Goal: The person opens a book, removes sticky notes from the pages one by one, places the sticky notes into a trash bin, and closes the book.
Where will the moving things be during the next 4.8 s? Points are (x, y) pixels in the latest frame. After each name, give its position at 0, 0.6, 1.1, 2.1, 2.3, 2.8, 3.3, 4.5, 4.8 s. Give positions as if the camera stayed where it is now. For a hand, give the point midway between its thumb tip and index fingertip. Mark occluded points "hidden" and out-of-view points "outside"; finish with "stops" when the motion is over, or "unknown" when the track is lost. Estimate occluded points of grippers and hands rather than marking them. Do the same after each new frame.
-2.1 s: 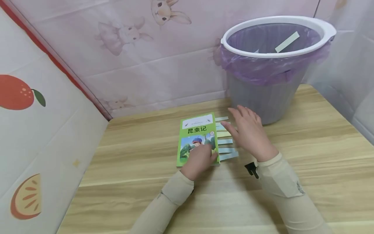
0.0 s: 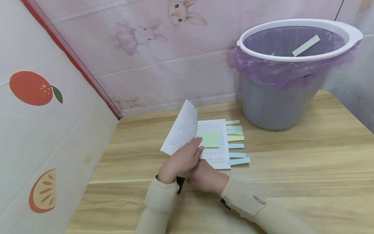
green paperback book: (198, 142) (193, 143) (193, 144) stops
green square sticky note: (210, 139) (210, 139) (210, 139) (207, 141) (207, 142) (207, 142) (208, 138) (213, 128) (215, 126)
left hand: (199, 142) (190, 150) (190, 153) (190, 157) stops

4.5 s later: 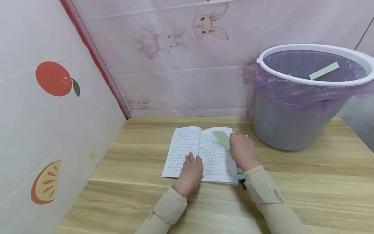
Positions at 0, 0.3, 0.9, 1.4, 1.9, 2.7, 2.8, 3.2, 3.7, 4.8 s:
green square sticky note: (221, 138) (224, 137) (229, 133) (234, 124) (258, 78) (303, 67) (304, 66) hidden hidden hidden
right hand: (229, 144) (231, 142) (236, 140) (242, 130) (275, 85) (323, 69) (323, 69) (318, 72) (231, 162) (227, 189)

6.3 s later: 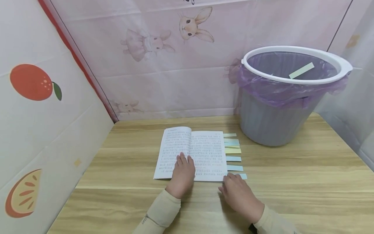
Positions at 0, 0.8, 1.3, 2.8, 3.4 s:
light blue sticky strip: (240, 176) hidden hidden (229, 170) (244, 110)
right hand: (220, 188) (228, 176) (228, 173) (229, 170) (245, 114)

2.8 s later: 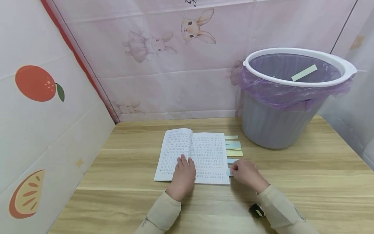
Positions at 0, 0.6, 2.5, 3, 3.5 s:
light blue sticky strip: (230, 172) (246, 112) hidden hidden hidden
right hand: (230, 172) (246, 116) (252, 112) (226, 168) (224, 165)

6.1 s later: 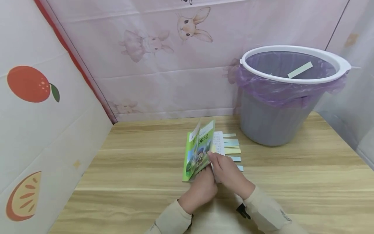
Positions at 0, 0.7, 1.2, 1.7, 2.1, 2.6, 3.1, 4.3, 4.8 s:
green paperback book: (202, 152) (200, 152) (193, 150) (193, 154) stops
yellow square sticky note: hidden hidden (208, 153) (208, 153) (208, 153) (208, 153) (210, 148) hidden (204, 142)
left hand: (209, 172) (205, 173) (191, 164) (189, 166) (191, 170) stops
right hand: (203, 154) (202, 179) (205, 181) (209, 181) (209, 180) (208, 174) (198, 161) (203, 150) (210, 143)

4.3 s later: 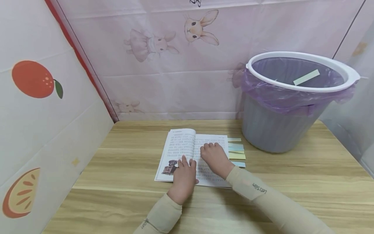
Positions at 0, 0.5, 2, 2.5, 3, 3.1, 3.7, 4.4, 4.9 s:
yellow square sticky note: hidden (206, 145) (245, 80) (290, 65) (286, 76) hidden hidden hidden hidden
right hand: (205, 153) (212, 147) (250, 93) (295, 73) (296, 76) (295, 76) (266, 92) (217, 168) (220, 176)

